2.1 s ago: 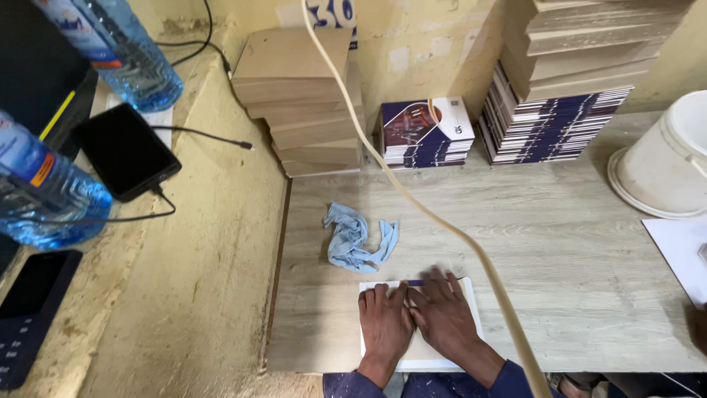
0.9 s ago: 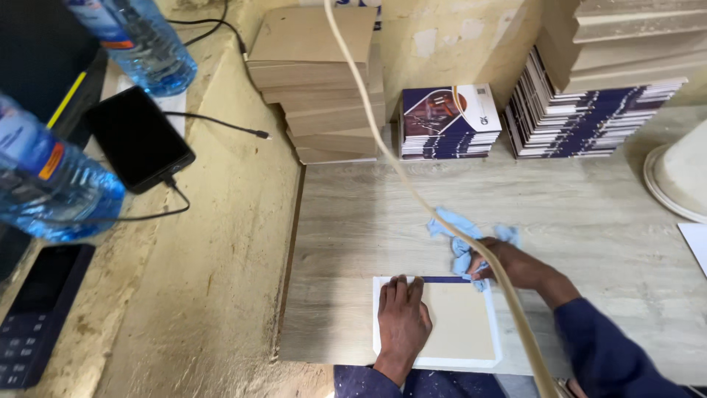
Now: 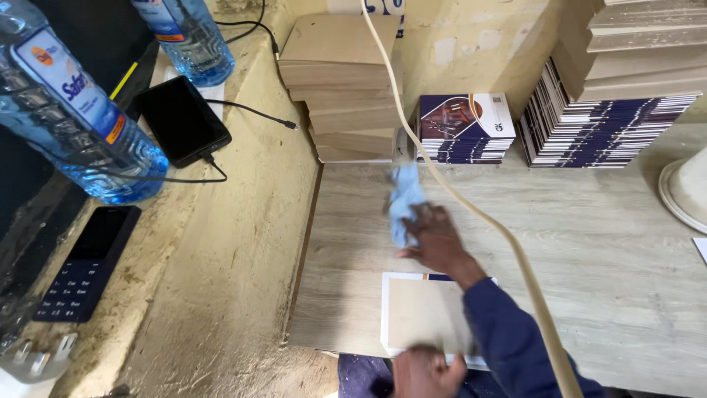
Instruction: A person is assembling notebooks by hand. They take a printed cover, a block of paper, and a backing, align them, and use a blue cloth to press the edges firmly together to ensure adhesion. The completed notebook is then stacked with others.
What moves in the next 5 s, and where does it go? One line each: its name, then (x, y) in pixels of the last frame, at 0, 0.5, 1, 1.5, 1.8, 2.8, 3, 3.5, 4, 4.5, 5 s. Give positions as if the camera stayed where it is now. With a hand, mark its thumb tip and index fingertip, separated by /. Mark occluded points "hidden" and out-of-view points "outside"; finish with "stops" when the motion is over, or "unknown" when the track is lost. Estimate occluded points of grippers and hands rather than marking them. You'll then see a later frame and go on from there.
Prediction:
light blue cloth: (404, 205) (431, 215) (431, 215) (431, 215) (431, 215) (431, 215) (431, 215) (431, 215) (467, 250) (435, 250) (380, 244)
cardboard board with printed cover: (429, 316) (429, 320) (454, 348) (453, 363) (416, 332) (440, 317) stops
left hand: (453, 339)/(434, 363) (429, 360)/(426, 343) (433, 375)/(439, 365) (414, 347)/(408, 336) (390, 306)/(381, 298) (422, 308)/(424, 286) (437, 302)/(436, 272) (433, 302)/(431, 283) (431, 302)/(432, 274) (434, 301)/(430, 285) (439, 313)/(437, 304)
right hand: (394, 257)/(397, 231) (480, 369)/(465, 370) unknown

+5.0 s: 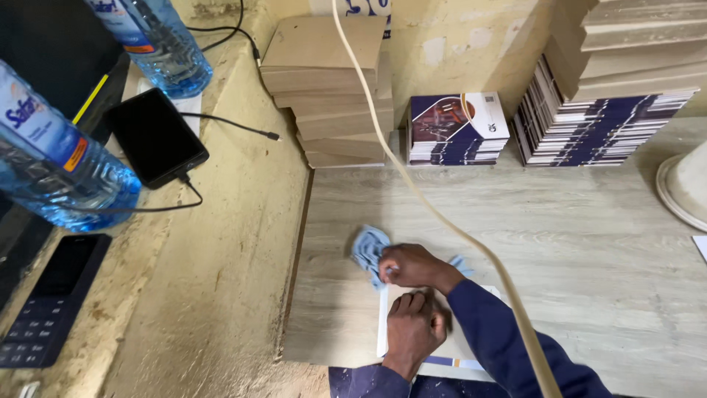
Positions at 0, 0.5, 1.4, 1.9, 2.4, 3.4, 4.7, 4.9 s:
light blue cloth: (371, 252) (402, 209) (402, 209) (402, 209) (402, 209) (402, 209) (412, 235) (427, 248)
cardboard board with printed cover: (440, 328) (442, 362) (439, 350) (442, 351) (446, 340) (430, 331) (430, 349) (429, 355)
left hand: (433, 322)/(431, 312) outside/(442, 382) (398, 314)/(403, 309) (400, 314)/(403, 306) (399, 308)/(399, 327) (398, 278)/(397, 277) (412, 325)/(411, 304) (412, 327)/(410, 306)
right hand: (396, 280)/(389, 288) (442, 324)/(458, 328) (467, 303)/(467, 293) (477, 298)/(482, 319) (490, 293)/(484, 304) (434, 294)/(440, 278) (409, 297)/(416, 299) (443, 304)/(440, 313)

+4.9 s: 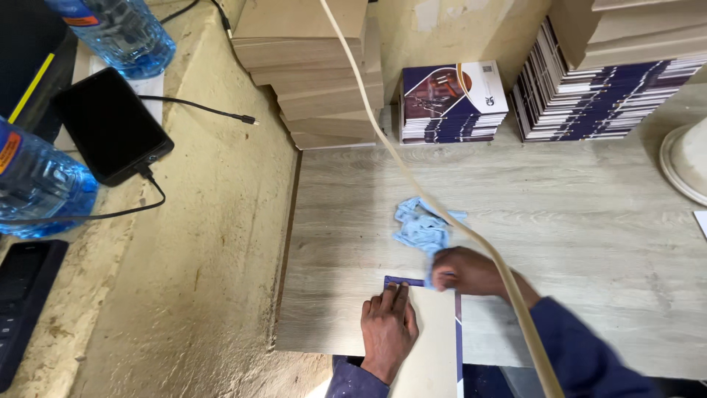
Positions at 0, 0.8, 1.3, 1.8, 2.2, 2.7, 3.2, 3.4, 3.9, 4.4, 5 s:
light blue cloth: (424, 230) (391, 192) stops
cardboard board with printed cover: (425, 337) (418, 337) (449, 312) (439, 331) (430, 333) (429, 335) (435, 334) (431, 329) (434, 334) (432, 329) (433, 328)
left hand: (409, 310)/(407, 289) (362, 344)/(363, 366) (329, 340)/(364, 326) (398, 297)/(407, 285) (385, 301)/(398, 297) (383, 300)/(394, 297) (390, 303)/(397, 297) (384, 297)/(383, 286) (391, 312)/(390, 321) (385, 299)/(396, 301) (390, 295)/(396, 289)
right hand: (440, 287)/(437, 296) (362, 293)/(357, 264) (451, 281)/(448, 289) (476, 285)/(465, 275) (462, 298)/(462, 284) (465, 295)/(461, 284) (471, 286)/(463, 289) (467, 286)/(459, 290) (475, 291)/(467, 291) (472, 276)/(465, 284) (471, 282)/(464, 285)

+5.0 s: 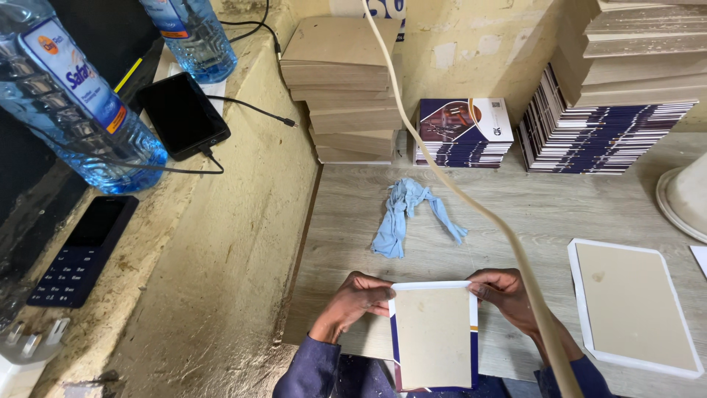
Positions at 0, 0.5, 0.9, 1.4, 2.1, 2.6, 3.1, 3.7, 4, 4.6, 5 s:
light blue cloth: (402, 206) (402, 206) (402, 206) (433, 235) (439, 236) (399, 226) stops
cardboard board with printed cover: (434, 336) (421, 336) (424, 337) (424, 334) (421, 338) (422, 334) (463, 343) (466, 115) stops
left hand: (395, 299)/(401, 295) (382, 285)/(396, 289) (413, 315)/(412, 283) (413, 321)/(414, 293) (412, 320)/(409, 294) (411, 325)/(418, 318) (395, 322)/(396, 300) (401, 309)/(402, 311) (562, 356)/(568, 341) (617, 360)/(610, 369) (505, 336)/(502, 338)
right hand: (472, 293)/(465, 297) (425, 309)/(441, 287) (431, 319)/(441, 322) (438, 294)/(445, 298) (466, 295)/(462, 301) (378, 284)/(374, 261) (522, 354)/(508, 350) (468, 161)/(462, 188) (598, 302)/(588, 307) (695, 375)/(688, 379) (698, 364)/outside

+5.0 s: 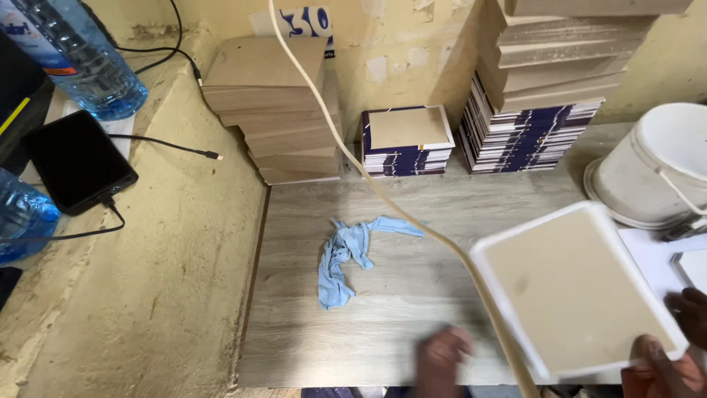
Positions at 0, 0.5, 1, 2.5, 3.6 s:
light blue cloth: (347, 248) (347, 248) (347, 248) (412, 237) (358, 233)
cardboard board with white-edged cover: (577, 291) (402, 343) (404, 334) (406, 336) (399, 336)
left hand: (466, 344)/(464, 346) (370, 332)/(356, 305) (378, 323)/(379, 302) (392, 329)/(392, 296) (408, 335)/(398, 340)
right hand: (636, 343)/(643, 317) (434, 314)/(435, 307) (395, 316)/(391, 299) (428, 297)/(429, 302) (346, 277)/(345, 283)

